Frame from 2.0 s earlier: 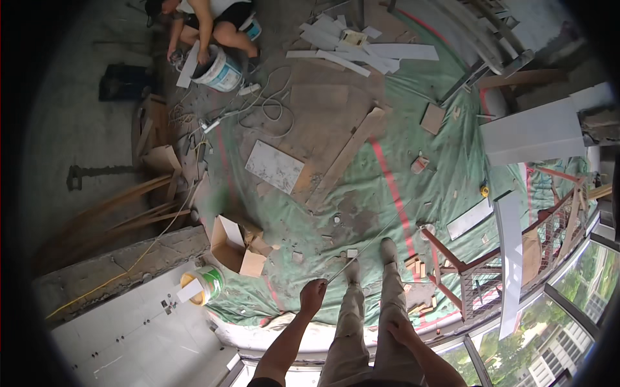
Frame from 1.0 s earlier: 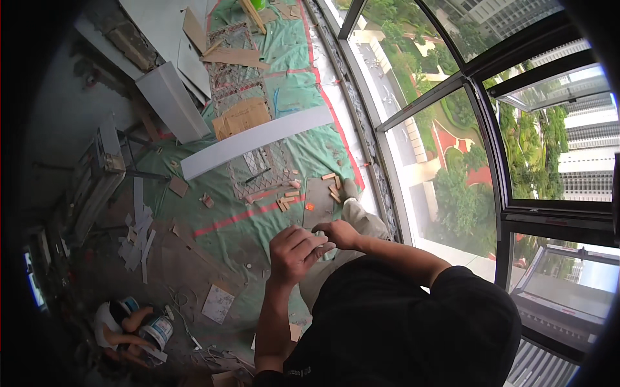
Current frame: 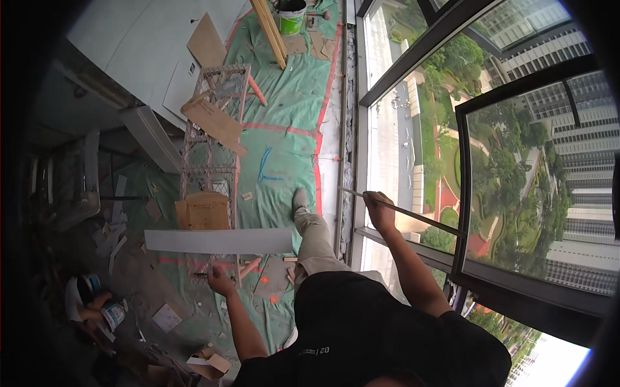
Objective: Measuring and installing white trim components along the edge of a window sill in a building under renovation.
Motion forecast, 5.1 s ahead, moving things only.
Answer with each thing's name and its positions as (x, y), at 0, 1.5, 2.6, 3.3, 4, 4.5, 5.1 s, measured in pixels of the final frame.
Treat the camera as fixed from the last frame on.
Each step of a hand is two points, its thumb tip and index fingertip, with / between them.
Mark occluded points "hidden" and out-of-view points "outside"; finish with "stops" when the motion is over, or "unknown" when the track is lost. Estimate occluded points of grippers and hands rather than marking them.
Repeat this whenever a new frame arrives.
metal measuring tape strip: (405, 212) outside outside outside outside outside outside
left hand: (213, 263)/(214, 266) (298, 26)/(298, 30) outside outside (310, 1)/outside stops
right hand: (367, 198)/(367, 195) outside outside outside outside (348, 0)/(349, 2) outside

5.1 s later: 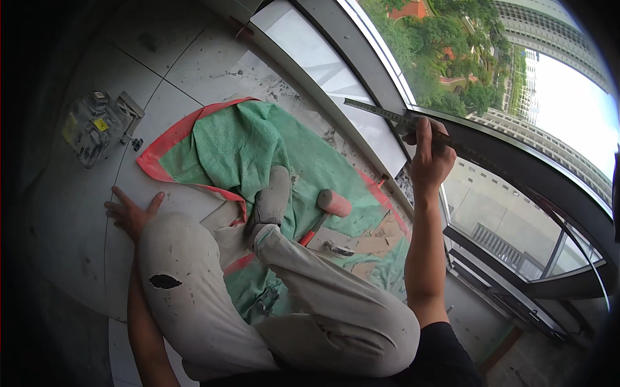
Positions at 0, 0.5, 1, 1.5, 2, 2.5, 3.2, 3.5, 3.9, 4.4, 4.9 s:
metal measuring tape strip: (489, 164) (451, 137) (445, 129) (401, 28) (384, 25) (432, 24) (446, 25) (442, 28) (442, 27) (441, 28) (470, 196)
left hand: (157, 194)/(113, 188) (141, 204)/(118, 193) (141, 204)/(118, 193) (143, 205)/(119, 193) stops
right hand: (425, 119)/(418, 121) (417, 115)/(410, 118) (414, 110)/(407, 112) (358, 21)/(360, 29) (359, 17)/(358, 27) (393, 16)/(393, 24) (405, 21)/(405, 31) (405, 22)/(404, 33) (404, 22)/(404, 32) (403, 22)/(402, 30) (419, 164)/(414, 164)

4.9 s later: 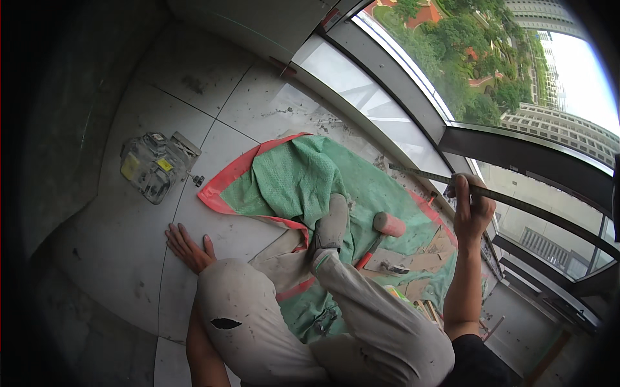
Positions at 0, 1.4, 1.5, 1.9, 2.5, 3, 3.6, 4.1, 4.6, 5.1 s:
metal measuring tape strip: (509, 200) (422, 239) stops
long white trim tile: (378, 108) (395, 124) (396, 124) (389, 127) (387, 126) (383, 124) (383, 125) (388, 127) (393, 130) (387, 127)
left hand: (205, 234)/(180, 223) (325, 74)/(311, 60) (329, 58)/(317, 40) (299, 40)/(281, 26) (306, 36)/(290, 29) (306, 35)/(288, 29) (301, 32)/(281, 28) (309, 31)/(292, 29) (314, 34)/(291, 23) (308, 41)/(286, 37)
right hand: (461, 177)/(457, 177) (447, 188)/(444, 187) (447, 185)/(446, 184) (450, 176)/(447, 175) (444, 172)/(441, 173) (444, 173)/(440, 176) (446, 174)/(438, 177) (447, 174)/(441, 176) (447, 177)/(443, 179) (443, 170)/(441, 175)

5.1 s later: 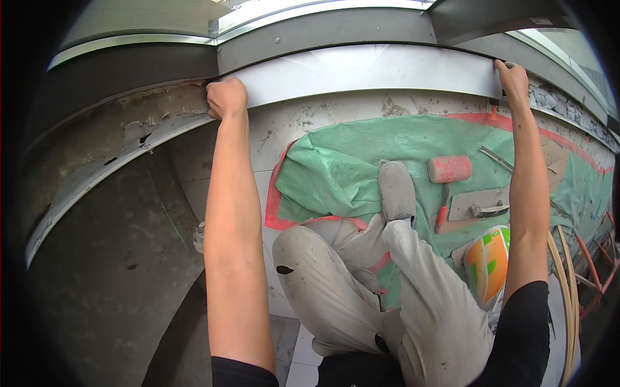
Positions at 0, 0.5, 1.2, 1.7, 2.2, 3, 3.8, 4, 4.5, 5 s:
long white trim tile: (368, 67) (364, 69) (363, 70) (366, 69) (355, 72) (361, 70) (358, 68) (359, 71) (363, 67) (376, 66)
left hand: (230, 77)/(219, 88) (225, 85)/(221, 87) (218, 86)/(222, 88) (220, 86)/(225, 88) (221, 85)/(225, 87) (224, 79)/(223, 86) (219, 83)/(222, 88) (219, 80)/(222, 86) (228, 74)/(220, 84) (229, 74)/(209, 81)
right hand: (496, 59)/(501, 65) (502, 67)/(502, 70) (506, 70)/(503, 72) (508, 69)/(506, 71) (505, 71)/(505, 74) (510, 69)/(510, 72) (508, 69)/(507, 73) (511, 71)/(510, 75) (508, 68)/(510, 71) (505, 68)/(507, 69)

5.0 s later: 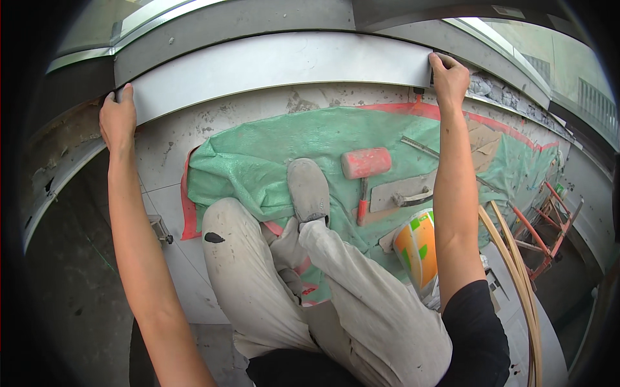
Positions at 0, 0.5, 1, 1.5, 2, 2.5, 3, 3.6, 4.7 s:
metal measuring tape strip: (481, 181) (481, 181) (481, 181) (481, 181) (456, 168) (456, 189) (319, 233) (408, 202) (311, 102)
long white trim tile: (279, 59) (282, 59) (283, 58) (258, 67) stops
left hand: (127, 86)/(111, 95) (118, 91)/(108, 95) (125, 89)/(109, 95) (133, 113)/(115, 105) (191, 187)/(186, 172) (252, 193)/(250, 177) (287, 208)/(285, 202) (241, 208)/(230, 193) (228, 268)/(235, 263)
right hand: (432, 54)/(434, 55) (425, 51)/(427, 56) (425, 54)/(428, 58) (445, 74)/(445, 73) (434, 158)/(439, 153) (413, 160)/(416, 155) (342, 220)/(342, 206) (396, 182)/(392, 165) (280, 78)/(298, 57)

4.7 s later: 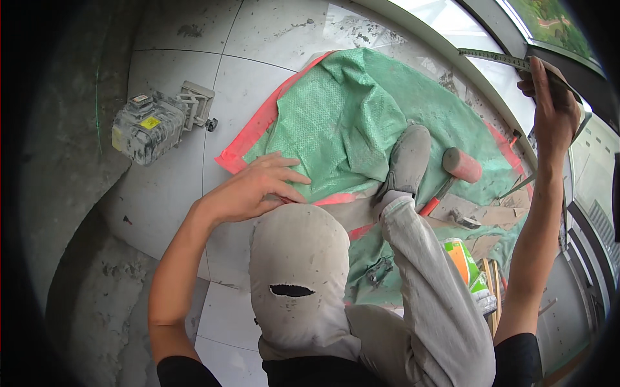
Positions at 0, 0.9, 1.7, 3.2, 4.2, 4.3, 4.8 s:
left hand: (286, 203)/(304, 199) (288, 199)/(301, 178) (292, 189)/(306, 170) stops
right hand: (533, 64)/(532, 61) (532, 61)/(526, 63) outside unknown

